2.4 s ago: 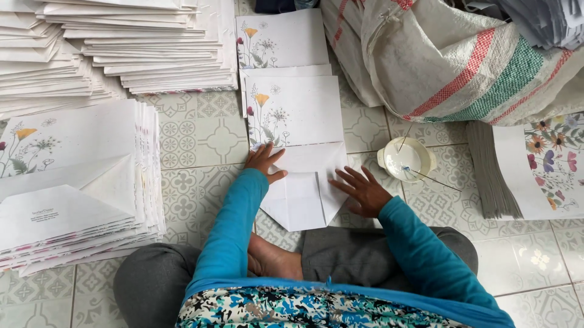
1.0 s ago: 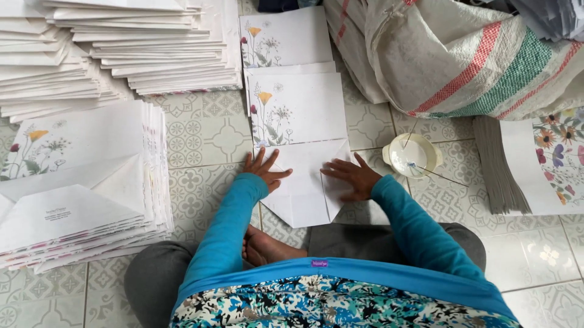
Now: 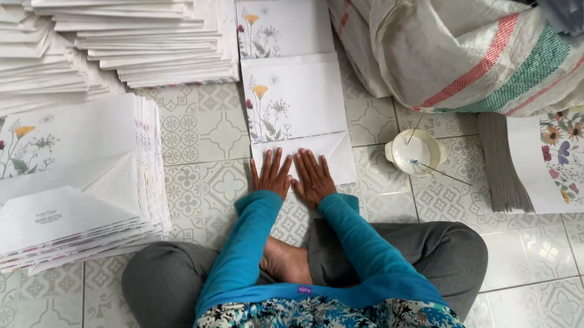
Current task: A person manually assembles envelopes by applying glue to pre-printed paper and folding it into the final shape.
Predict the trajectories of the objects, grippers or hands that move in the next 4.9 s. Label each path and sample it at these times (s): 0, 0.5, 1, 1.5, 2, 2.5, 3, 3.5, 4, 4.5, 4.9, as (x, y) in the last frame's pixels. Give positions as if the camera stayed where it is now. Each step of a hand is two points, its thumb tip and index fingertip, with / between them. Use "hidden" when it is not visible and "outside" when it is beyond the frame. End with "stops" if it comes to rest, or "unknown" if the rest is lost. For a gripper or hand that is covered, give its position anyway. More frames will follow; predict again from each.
white floral paper envelope: (298, 126) (299, 129) (297, 129) (298, 133) (307, 137) (299, 51) (297, 52) (298, 53) (305, 58) stops
white floral paper envelope: (60, 173) (60, 173) (60, 173) (60, 173) (60, 173) (60, 173) (60, 173) (60, 173) (60, 173) (74, 184) (166, 182)
left hand: (288, 178)/(290, 159) (271, 200)/(267, 180) (298, 175)/(294, 156) (294, 179)/(287, 158) (282, 182)/(260, 164) (283, 123)/(269, 90) (271, 112)/(263, 93) (270, 115)/(264, 94) (215, 139)/(200, 112) (129, 223)/(123, 199) (236, 201)/(224, 202)
right hand: (294, 182)/(296, 157) (301, 171)/(311, 146) (306, 170)/(315, 146) (339, 192)/(346, 170) (345, 183)/(364, 157) (325, 110)/(336, 90) (332, 105)/(338, 85) (345, 105)/(348, 89) (346, 163)/(341, 146) (324, 206)/(320, 187) (340, 205)/(334, 191)

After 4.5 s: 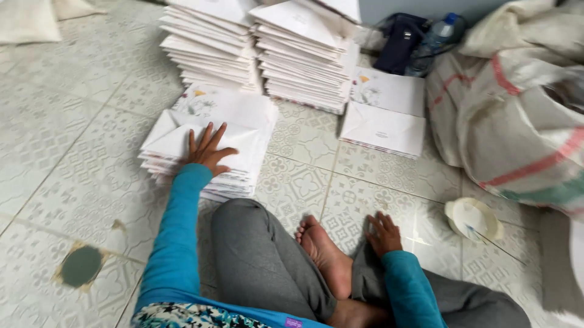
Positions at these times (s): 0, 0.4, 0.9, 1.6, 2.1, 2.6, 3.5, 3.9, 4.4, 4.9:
white floral paper envelope: (210, 129) (264, 151) (336, 210) (369, 185) (376, 183) (374, 190) (374, 190) (374, 187) (369, 181) (372, 181)
thin glue brush with blue tip: (495, 245) (495, 245) (495, 245) (495, 245) (495, 245) (495, 245) (495, 245) (495, 245) (491, 229) (489, 215)
left hand: (227, 169)/(233, 150) (303, 188)/(296, 183) (356, 229)/(356, 210) (338, 220)/(329, 195) (338, 219)/(335, 198) (382, 221)/(377, 195) (353, 227)/(351, 211) (346, 220)/(347, 197) (343, 223)/(341, 224) (349, 226)/(361, 193)
right hand: (366, 234)/(368, 215) (385, 227)/(383, 216) (378, 227)/(383, 213) (404, 220)/(412, 208) (410, 230)/(423, 220) (351, 262)/(370, 277) outside/(373, 320) (383, 277)/(381, 272) (500, 228)/(496, 229) (489, 216)/(491, 213)

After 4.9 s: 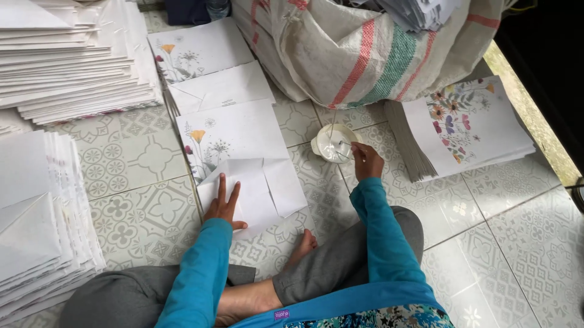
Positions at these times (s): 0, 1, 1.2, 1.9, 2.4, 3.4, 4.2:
thin glue brush with blue tip: (352, 148) (349, 160) (344, 162) (316, 160) (212, 173) (205, 171) (200, 176)
left hand: (244, 225)/(236, 184) (247, 224)/(238, 187) (247, 209)/(237, 188) (244, 196)/(235, 179) (240, 194)/(232, 178) (246, 196)/(237, 181) (246, 196)/(238, 181)
right hand: (352, 147)/(352, 144) (348, 158)/(346, 156) (346, 162)/(346, 161) (324, 157)/(323, 157) (220, 173)/(220, 169) (215, 172)/(210, 172) (211, 175)/(207, 175)

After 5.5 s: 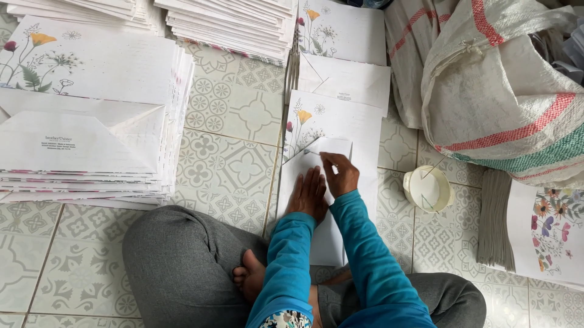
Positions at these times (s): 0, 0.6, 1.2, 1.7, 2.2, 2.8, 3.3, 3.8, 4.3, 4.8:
thin glue brush with blue tip: (321, 155) (376, 150) (386, 173) (366, 147) (387, 175) (377, 161) (391, 233) (382, 238) (374, 242) (384, 235)
left hand: (325, 197)/(322, 176) (322, 197)/(320, 176) (323, 198)/(321, 177) (322, 198)/(321, 177) (323, 198)/(322, 177) (323, 196)/(321, 175) (321, 188)/(320, 172) (303, 229)/(308, 191) (297, 229)/(305, 189) (298, 229)/(306, 190)
right hand: (326, 158)/(322, 155) (381, 154)/(380, 149) (386, 172)/(385, 170) (367, 148)/(365, 145) (389, 174)/(387, 171) (378, 161)/(377, 158) (399, 231)/(398, 225) (388, 241)/(385, 235) (374, 246)/(371, 243) (391, 238)/(387, 233)

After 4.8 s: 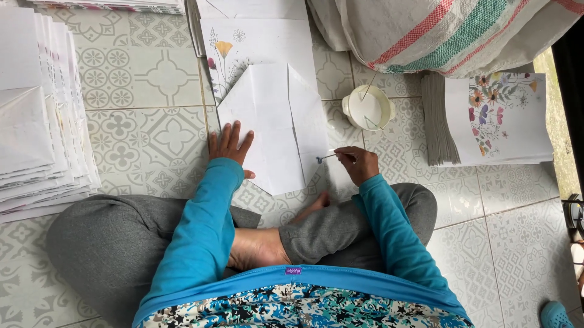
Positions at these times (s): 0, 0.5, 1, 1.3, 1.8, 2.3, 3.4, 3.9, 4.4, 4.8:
thin glue brush with blue tip: (334, 155) (322, 174) (327, 168) (321, 180) (319, 182) (344, 148) (375, 124) (375, 127) (376, 130) (297, 175)
right hand: (341, 156)/(337, 152) (325, 178)/(321, 176) (331, 168)/(326, 166) (323, 180)/(319, 178) (322, 181)/(318, 180) (347, 148)/(342, 145) (384, 124)/(381, 123) (385, 126)/(381, 126) (378, 127)/(374, 129) (305, 171)/(304, 169)

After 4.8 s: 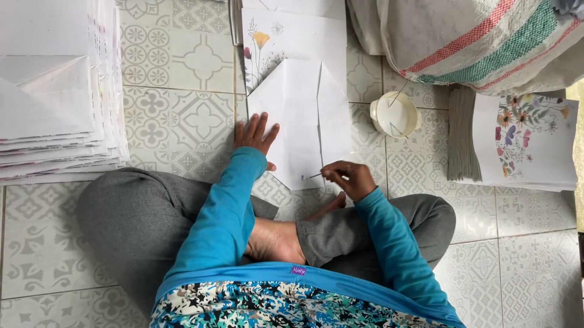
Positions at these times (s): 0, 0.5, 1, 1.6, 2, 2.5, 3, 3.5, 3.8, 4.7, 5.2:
thin glue brush with blue tip: (318, 175) (317, 179) (309, 179) (329, 174) (280, 160) (293, 174) (269, 154) (300, 184) (302, 182) (400, 131) (403, 139)
left hand: (275, 167)/(277, 125) (273, 168)/(276, 125) (273, 168)/(276, 125) (273, 167)/(275, 125) (261, 141)/(271, 122) (260, 142)/(272, 123) (258, 140)/(271, 124) (258, 139)/(273, 124) (259, 140)/(274, 124) (255, 141)/(270, 128) (256, 125)/(246, 92)
right hand: (327, 172)/(326, 170) (321, 177)/(320, 174) (309, 177)/(306, 175) (334, 171)/(333, 169) (286, 159)/(283, 158) (294, 171)/(291, 171) (270, 155)/(265, 154) (303, 184)/(298, 184) (300, 182)/(297, 183) (402, 135)/(400, 132) (417, 146)/(417, 145)

